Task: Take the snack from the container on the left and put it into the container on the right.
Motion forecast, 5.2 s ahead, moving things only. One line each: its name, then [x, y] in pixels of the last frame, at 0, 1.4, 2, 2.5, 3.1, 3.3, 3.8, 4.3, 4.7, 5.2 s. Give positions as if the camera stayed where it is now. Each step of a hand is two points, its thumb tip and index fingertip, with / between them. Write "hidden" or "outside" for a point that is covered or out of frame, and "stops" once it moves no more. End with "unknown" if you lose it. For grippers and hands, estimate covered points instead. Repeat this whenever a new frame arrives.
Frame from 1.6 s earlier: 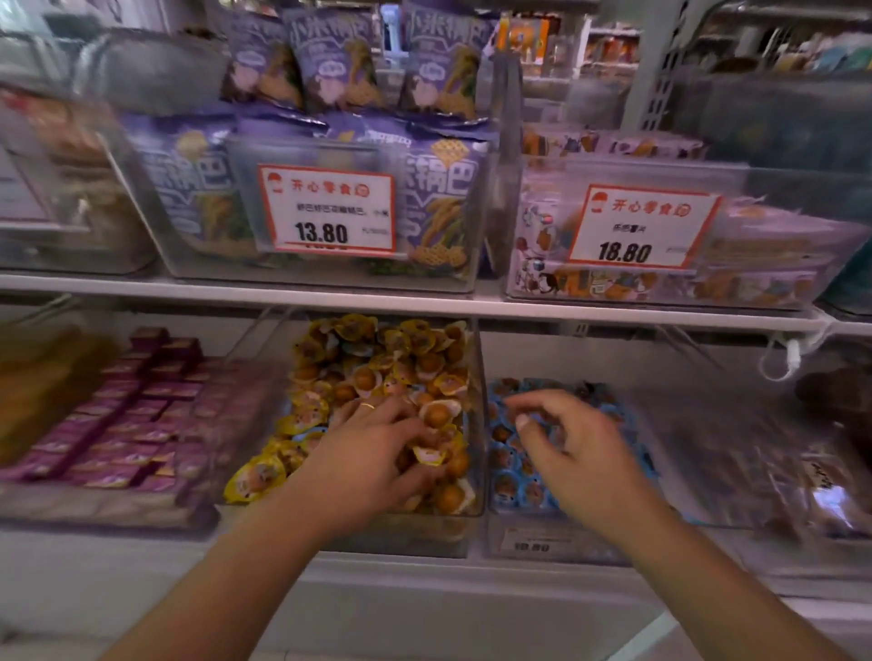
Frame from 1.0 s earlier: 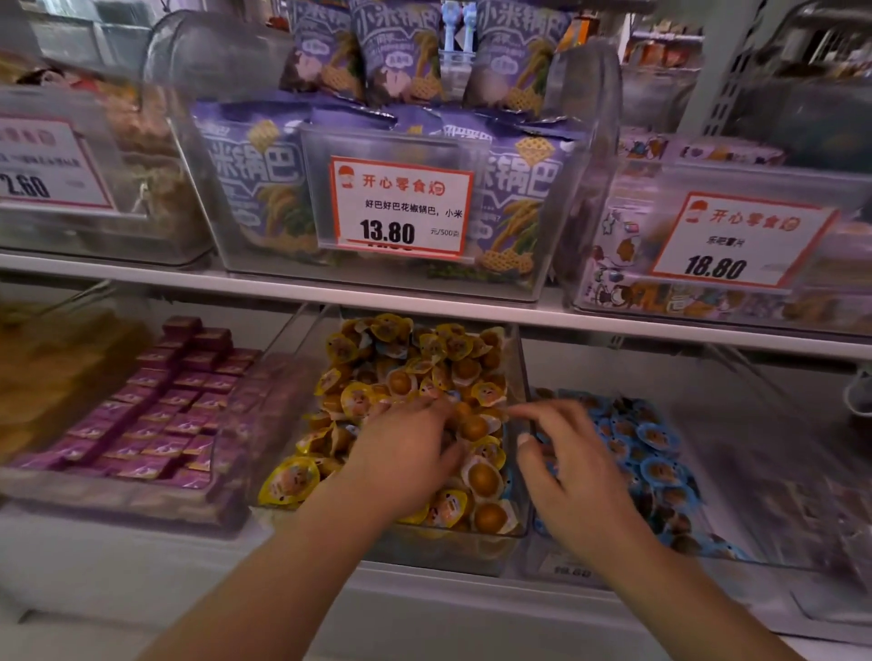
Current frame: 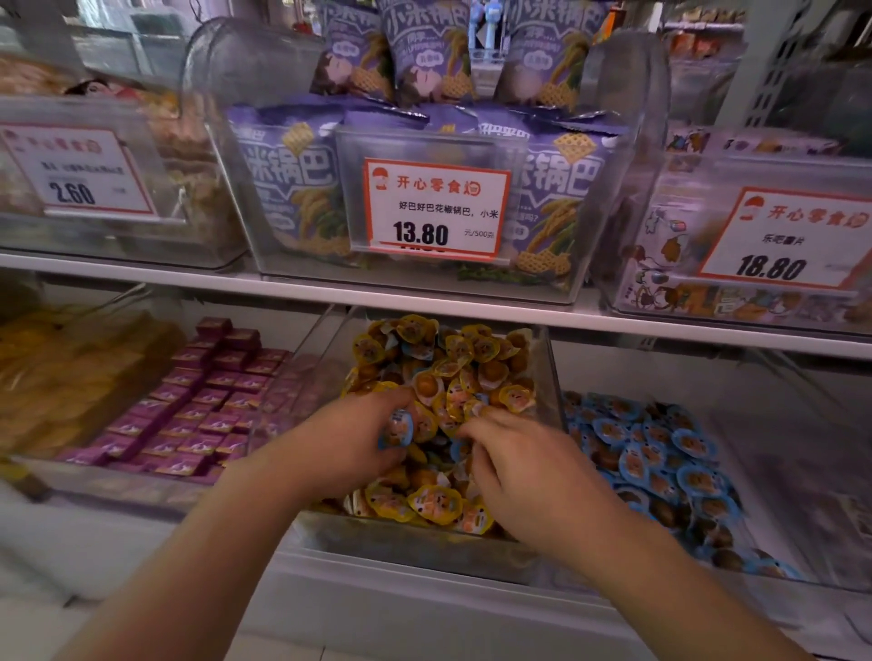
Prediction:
bunch of blue snack cups: [398, 428] [457, 398] [630, 453] [712, 447] hidden hidden hidden hidden hidden hidden
bunch of blue snack cups: hidden hidden hidden hidden [529, 482] [529, 482] [529, 482] [525, 470] [523, 412] [521, 404]
left hand: [408, 450]/[418, 423] [449, 367]/[440, 352] [638, 402]/[640, 362] [540, 446]/[534, 408] [430, 418]/[437, 410] [533, 468]/[534, 419] [485, 433]/[478, 425] [532, 492]/[526, 443] [542, 425]/[517, 414] [540, 433]/[524, 399]
right hand: [468, 440]/[449, 431] [470, 378]/[433, 383] [619, 379]/[568, 400] [726, 403]/[707, 399] [533, 439]/[521, 398] [549, 406]/[523, 397] [555, 403]/[523, 400] [558, 406]/[525, 400] [557, 403]/[528, 399] [517, 387]/[499, 373]

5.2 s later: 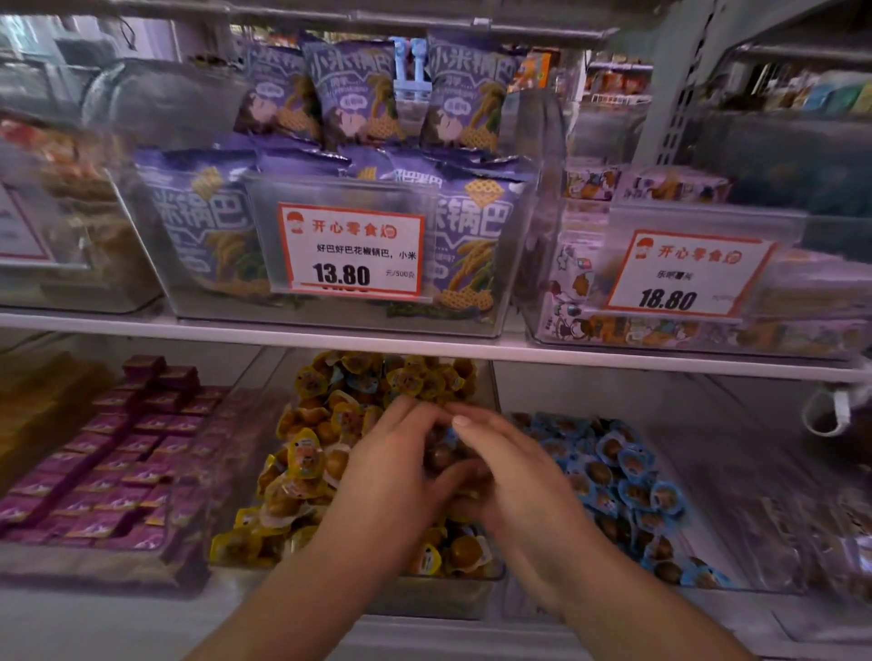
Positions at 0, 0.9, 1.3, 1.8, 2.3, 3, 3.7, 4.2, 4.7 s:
blue snack cup: hidden hidden hidden hidden hidden hidden [422, 441] [422, 441] [382, 486]
left hand: [479, 465]/[464, 431] [479, 538]/[475, 502] [377, 480]/[391, 473] [422, 471]/[445, 448] [478, 509]/[485, 449] [443, 508]/[448, 472] [391, 454]/[399, 445] [403, 480]/[392, 457] [377, 484]/[380, 466]
right hand: [455, 419]/[437, 406] [644, 413]/[641, 433] [503, 455]/[486, 438] [478, 464]/[466, 443] [484, 468]/[471, 448] [482, 466]/[469, 450] [469, 448]/[456, 421] [444, 506]/[425, 483] [412, 450]/[403, 432]

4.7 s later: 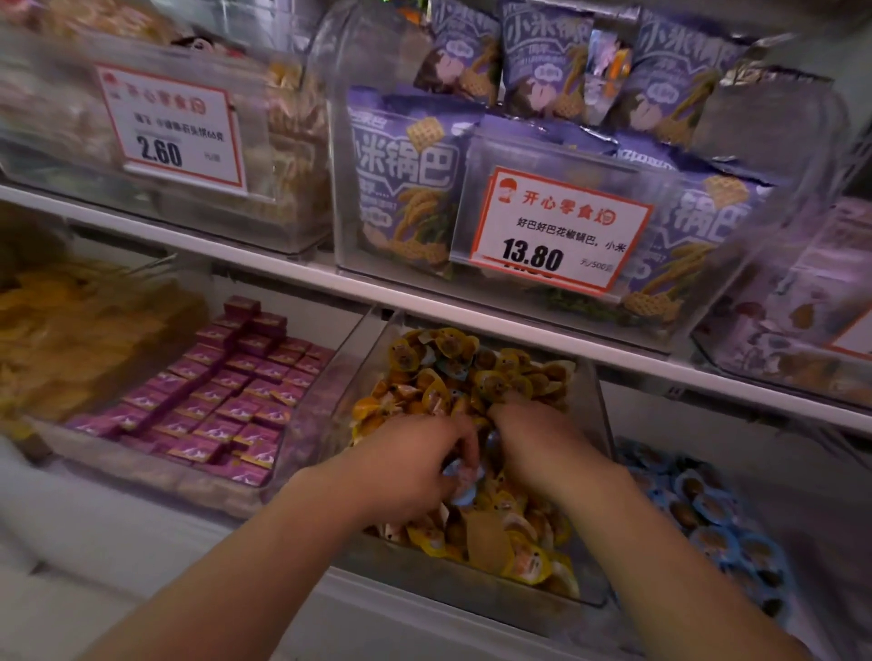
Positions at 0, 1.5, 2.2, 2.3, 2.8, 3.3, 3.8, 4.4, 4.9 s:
bunch of blue snack cups: hidden hidden hidden [391, 455] [402, 458] [412, 462] [465, 442] [460, 433] [458, 406]
left hand: [468, 474]/[474, 456] [355, 431]/[380, 411] [327, 445]/[357, 417] [330, 439]/[356, 420] [336, 448]/[366, 425] [358, 443]/[388, 422] [401, 477]/[433, 442] [421, 421]/[435, 405] [420, 406]/[425, 389]
right hand: [497, 446]/[487, 425] [576, 484]/[550, 459] [374, 508]/[376, 469] [407, 497]/[409, 466] [357, 501]/[358, 416] [403, 469]/[399, 453] [460, 466]/[437, 437] [462, 430]/[470, 400] [466, 399]/[467, 369]

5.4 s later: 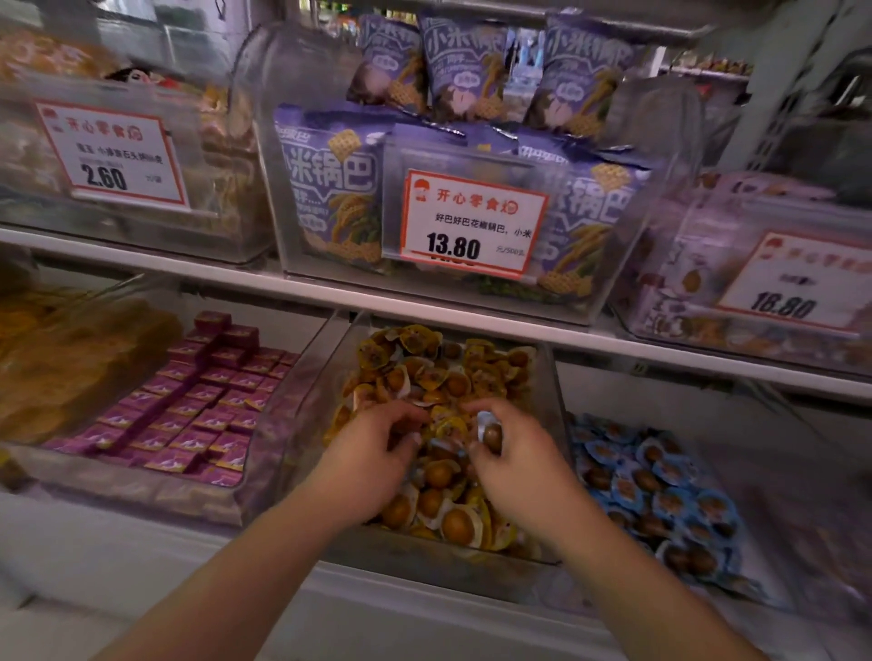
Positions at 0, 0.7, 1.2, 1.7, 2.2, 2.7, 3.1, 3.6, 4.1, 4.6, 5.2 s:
bunch of blue snack cups: hidden hidden hidden hidden hidden hidden hidden [393, 403] [368, 400] [398, 387] [515, 428]
left hand: [416, 431]/[430, 413] [513, 422]/[512, 355] [447, 427]/[465, 412] [405, 446]/[419, 429] [384, 456]/[395, 425] [387, 440]/[391, 388] [374, 443]/[377, 424] [395, 407]/[389, 401] [369, 389]/[381, 393] [370, 380]/[384, 386] [526, 434]/[529, 382]
right hand: [460, 436]/[452, 407] [496, 378]/[473, 378] [608, 413]/[604, 411] [538, 400]/[524, 384] [422, 439]/[399, 413] [392, 442]/[400, 426] [429, 409]/[435, 405] [394, 416]/[412, 379] [409, 430]/[402, 406] [428, 375]/[423, 368] [510, 369]/[476, 375]

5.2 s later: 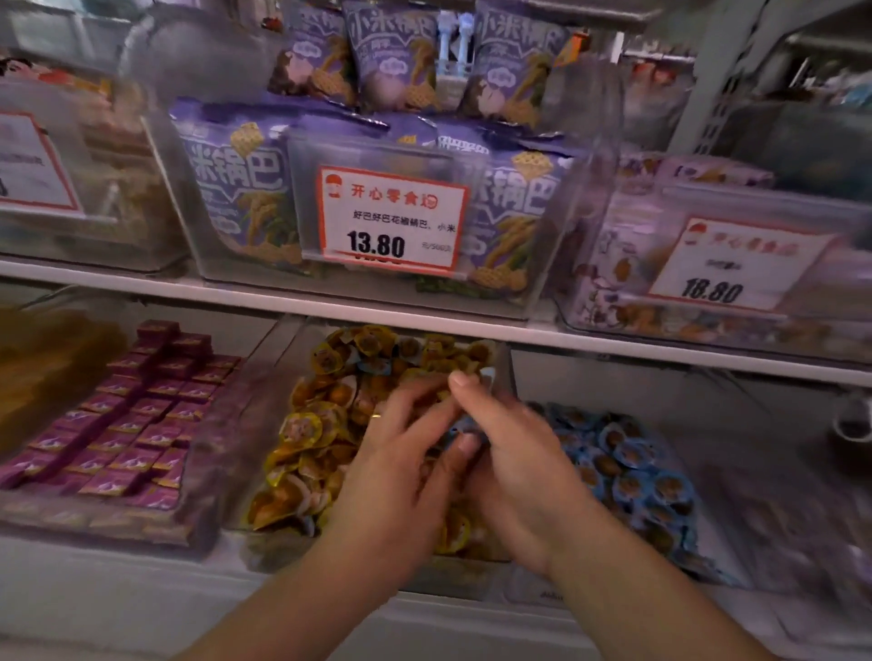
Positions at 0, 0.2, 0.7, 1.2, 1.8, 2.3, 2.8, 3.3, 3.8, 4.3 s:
bunch of blue snack cups: [463, 431] [515, 389] hidden hidden hidden hidden hidden hidden hidden hidden
bunch of blue snack cups: hidden hidden hidden hidden [298, 516] [298, 516] [298, 516] [288, 503] [307, 490] [387, 446]
left hand: [473, 437]/[478, 383] [527, 475]/[512, 375] [404, 439]/[419, 429] [231, 494]/[262, 459] [217, 464]/[258, 446] [220, 459]/[257, 444] [230, 447]/[261, 435] [229, 445]/[262, 432] [237, 444]/[272, 429] [384, 484]/[376, 423]
right hand: [455, 371]/[425, 378] [490, 372]/[495, 368] [620, 430]/[610, 424] [327, 506]/[285, 506] [320, 467]/[330, 437] [311, 516]/[291, 474] [293, 536]/[290, 493] [270, 536]/[271, 503] [323, 477]/[297, 447] [387, 445]/[379, 403]

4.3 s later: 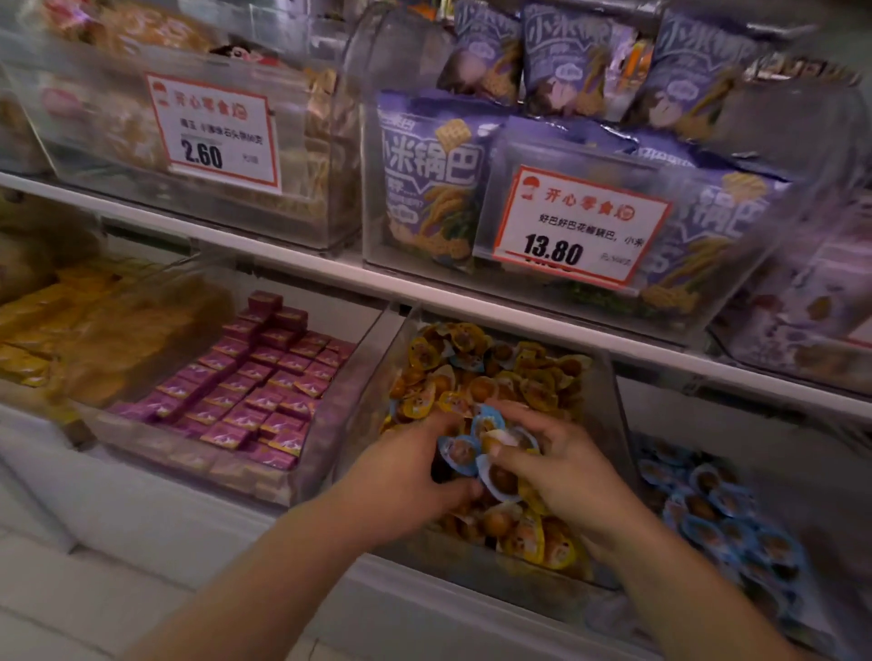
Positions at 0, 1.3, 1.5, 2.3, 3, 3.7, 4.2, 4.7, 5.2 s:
bunch of blue snack cups: [490, 447] [487, 482] [518, 429] [679, 500] hidden hidden hidden hidden hidden
blue snack cup: [459, 454] [464, 507] [457, 495] [447, 480] [318, 411] [316, 417] [324, 418] [362, 415] [468, 410]
bunch of blue snack cups: hidden hidden hidden hidden [386, 492] [382, 496] [389, 492] [451, 395] [524, 414]
left hand: [483, 484]/[474, 421] [479, 500]/[466, 453] [472, 472]/[481, 446] [486, 492]/[470, 479] [354, 388]/[367, 374] [341, 400]/[354, 400] [349, 402]/[365, 401] [387, 397]/[401, 396] [479, 418]/[491, 388]
right hand: [485, 446]/[481, 402] [482, 480]/[469, 460] [505, 422]/[506, 418] [670, 447]/[653, 453] [481, 451]/[447, 442] [400, 518]/[391, 490] [382, 518]/[373, 488] [431, 406]/[429, 391] [520, 399]/[504, 392]

